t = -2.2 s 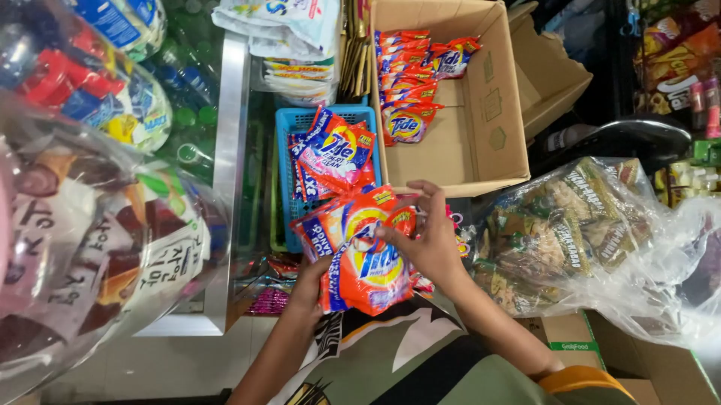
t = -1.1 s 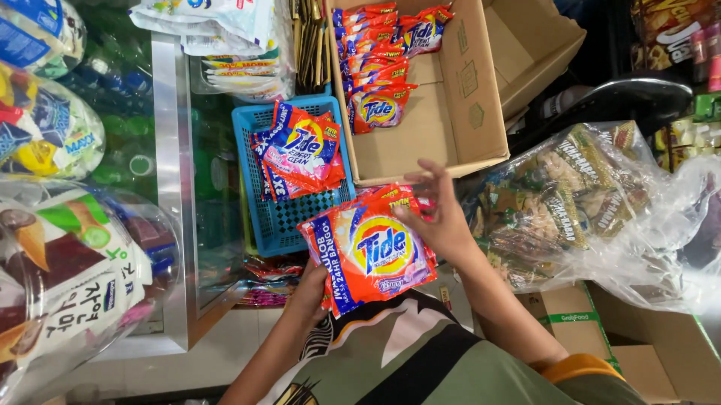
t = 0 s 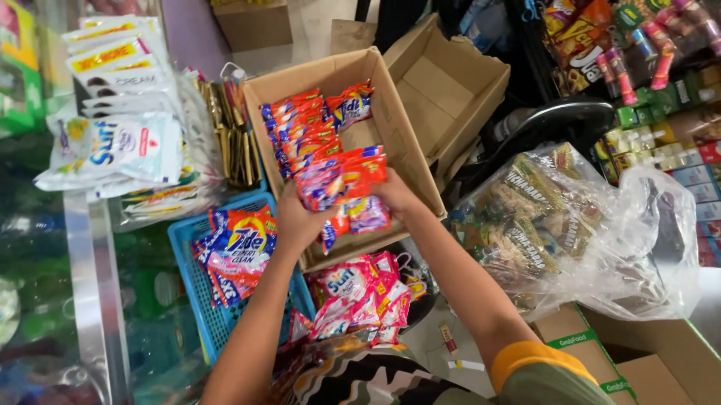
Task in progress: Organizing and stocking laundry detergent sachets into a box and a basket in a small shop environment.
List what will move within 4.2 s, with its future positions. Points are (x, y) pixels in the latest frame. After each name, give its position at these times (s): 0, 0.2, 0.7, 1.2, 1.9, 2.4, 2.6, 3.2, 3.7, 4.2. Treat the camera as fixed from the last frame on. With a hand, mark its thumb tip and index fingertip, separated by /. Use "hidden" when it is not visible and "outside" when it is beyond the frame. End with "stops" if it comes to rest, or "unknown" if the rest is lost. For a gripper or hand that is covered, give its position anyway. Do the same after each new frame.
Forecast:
bunch of orange Tide Downy sachets: (341, 189) (340, 190) (340, 190) (318, 192) (323, 196) (315, 199) stops
bunch of Tide Expert Clean sachets: (239, 252) (239, 252) (239, 252) (239, 252) (239, 252) (233, 258) (241, 262) (263, 264) (254, 272) (280, 206)
left hand: (336, 209)/(315, 181) (329, 203)/(311, 167) (317, 181)/(313, 172) (338, 228)/(333, 220) (353, 227)/(350, 214) (264, 301)/(264, 305) (277, 304)/(259, 297) (262, 296)/(267, 288) (235, 302)/(245, 286) (277, 275)/(224, 240)
right hand: (362, 185)/(362, 169) (351, 194)/(347, 181) (344, 200)/(353, 207) (333, 203)/(332, 204) (330, 150)/(319, 166) (228, 247)/(239, 220) (222, 261)/(228, 224) (253, 281)/(218, 236) (245, 295)/(233, 241) (304, 207)/(288, 174)

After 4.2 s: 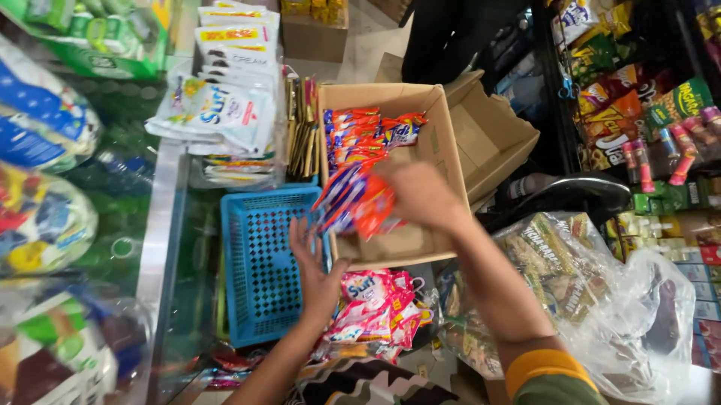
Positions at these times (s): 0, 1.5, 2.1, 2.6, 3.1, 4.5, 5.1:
bunch of Tide Expert Clean sachets: (354, 200) (402, 141) (399, 130) (396, 145) (439, 184) (359, 231) (363, 228)
left hand: (343, 262)/(299, 220) (379, 258)/(375, 247) (377, 258)/(374, 246) (379, 257)/(375, 246) (386, 219)/(378, 212) (384, 256)/(382, 249) (388, 262)/(386, 252)
right hand: (379, 205)/(371, 173) (390, 154)/(405, 159) (402, 144)/(402, 130) (399, 144)/(399, 130) (449, 176)/(452, 165) (370, 231)/(361, 210) (380, 225)/(371, 217)

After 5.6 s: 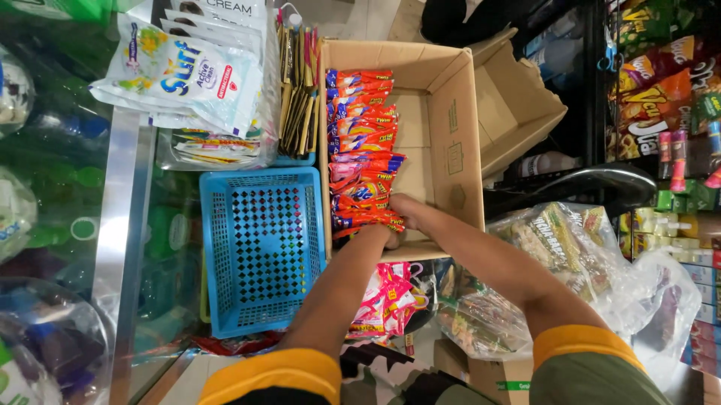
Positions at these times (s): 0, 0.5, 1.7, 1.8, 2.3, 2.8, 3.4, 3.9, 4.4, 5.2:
bunch of Tide Expert Clean sachets: (363, 207) (380, 218) (385, 210) stops
left hand: (389, 237)/(387, 224) (376, 196)/(366, 181) (378, 217)/(362, 186) (377, 218)/(363, 187) (377, 218)/(363, 190) (377, 217)/(365, 206) stops
right hand: (377, 202)/(370, 206) (376, 162)/(380, 155) (367, 161)/(377, 139) (369, 164)/(375, 134) (376, 184)/(369, 168) (375, 191)/(372, 176) (370, 179)/(377, 132) (378, 186)/(379, 171) (363, 181)/(373, 162) (389, 164)/(384, 162)

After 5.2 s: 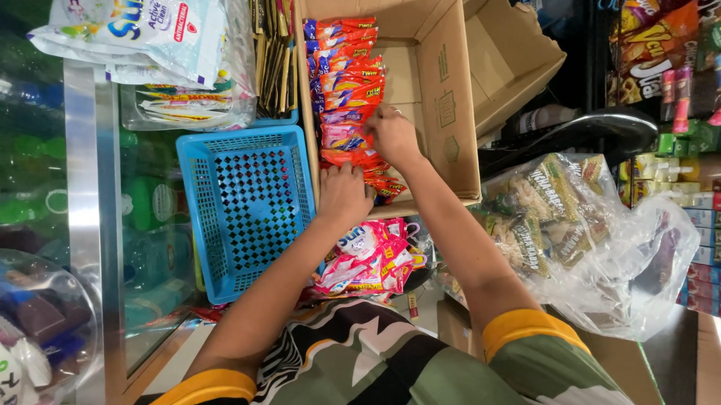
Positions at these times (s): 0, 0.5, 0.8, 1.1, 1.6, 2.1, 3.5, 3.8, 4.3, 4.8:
bunch of orange Tide Downy sachets: (345, 133) (344, 131) (341, 133) (342, 137) (345, 136) (399, 100) (341, 129) (337, 126) (333, 127) (349, 111)
left hand: (370, 190)/(355, 175) (369, 190)/(347, 165) (367, 189)/(351, 185) (366, 189)/(351, 186) (367, 191)/(352, 187) (366, 187)/(349, 178) (357, 181)/(347, 161) (352, 178)/(350, 171) (338, 190)/(336, 177) (343, 154)/(334, 149)
right hand: (377, 132)/(372, 130) (363, 131)/(368, 126) (362, 133)/(359, 106) (367, 144)/(364, 133) (369, 136)/(367, 130) (404, 126)/(393, 103) (362, 147)/(362, 111) (346, 144)/(338, 127) (352, 120)/(344, 105) (343, 138)/(341, 131)

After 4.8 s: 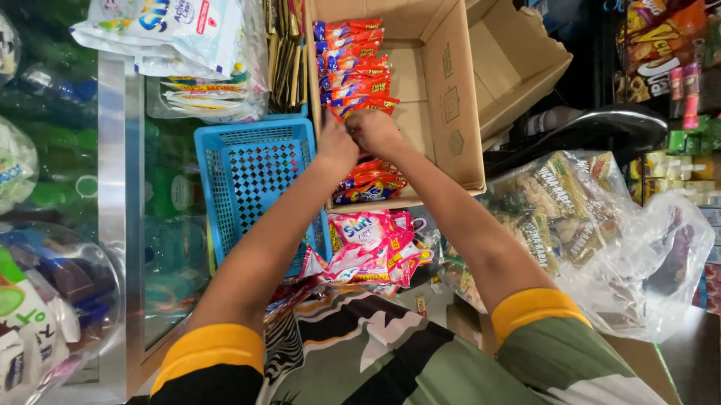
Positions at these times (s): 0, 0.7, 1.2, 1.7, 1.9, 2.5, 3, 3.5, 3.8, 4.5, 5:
bunch of orange Tide Downy sachets: (358, 110) (368, 117) (364, 112) (371, 136) stops
pink Surf sachet: hidden hidden hidden hidden hidden hidden (380, 270) (425, 252) (428, 252) (422, 280) (325, 238)
pink Surf sachet: (312, 264) (312, 264) (312, 264) (312, 264) (312, 264) (312, 264) (312, 264) (331, 260) (342, 258) (297, 261) (305, 225)
left hand: (352, 152)/(343, 147) (351, 134)/(342, 108) (364, 130)/(358, 117) (357, 141)/(363, 113) (373, 139)/(376, 104) (284, 286)/(270, 299) (287, 308)/(286, 295) (335, 262)/(336, 252) (336, 271)/(336, 256) (269, 246)/(295, 241) (306, 209)/(299, 201)
right hand: (353, 136)/(350, 130) (389, 138)/(380, 125) (381, 89)/(367, 101) (402, 90)/(378, 109) (409, 113)/(405, 107) (366, 279)/(363, 253) (371, 280)/(377, 275) (446, 218)/(440, 215) (439, 219)/(431, 219) (430, 228)/(431, 224) (367, 168)/(348, 154)

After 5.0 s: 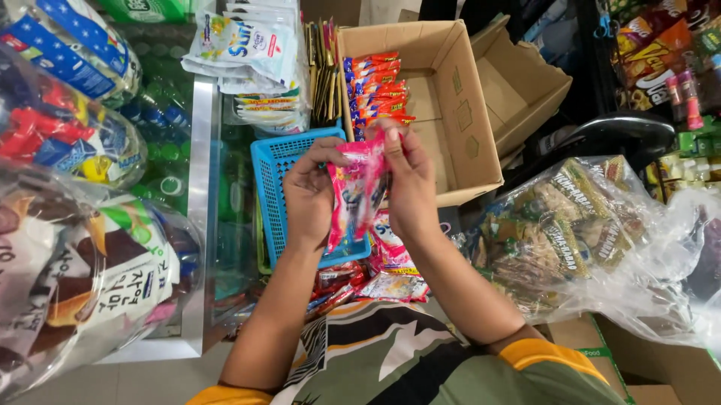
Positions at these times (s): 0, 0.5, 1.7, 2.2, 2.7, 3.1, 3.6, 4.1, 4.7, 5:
pink Surf sachet: (370, 180) (407, 171) (415, 72) (422, 66) (422, 68) stops
pink Surf sachet: (347, 191) (380, 169) hidden hidden hidden hidden hidden hidden hidden hidden
pink Surf sachet: (385, 231) (385, 231) (385, 231) (385, 231) (385, 231) (407, 210) (406, 209) (348, 194) (371, 202) (400, 182)
pink Surf sachet: hidden hidden hidden hidden hidden hidden hidden (399, 219) (426, 216) (385, 233)
left hand: (348, 175)/(344, 163) (411, 224)/(392, 189) (368, 156)/(370, 152) (338, 179)/(338, 172) (391, 201)/(391, 190) (396, 200)/(395, 195) (405, 188)/(399, 167) (358, 187)/(363, 185) (351, 181)/(373, 184) (359, 187)/(387, 192)
right hand: (396, 134)/(380, 127) (423, 125)/(409, 130) (427, 63)/(427, 65) (438, 46)/(437, 32) unknown

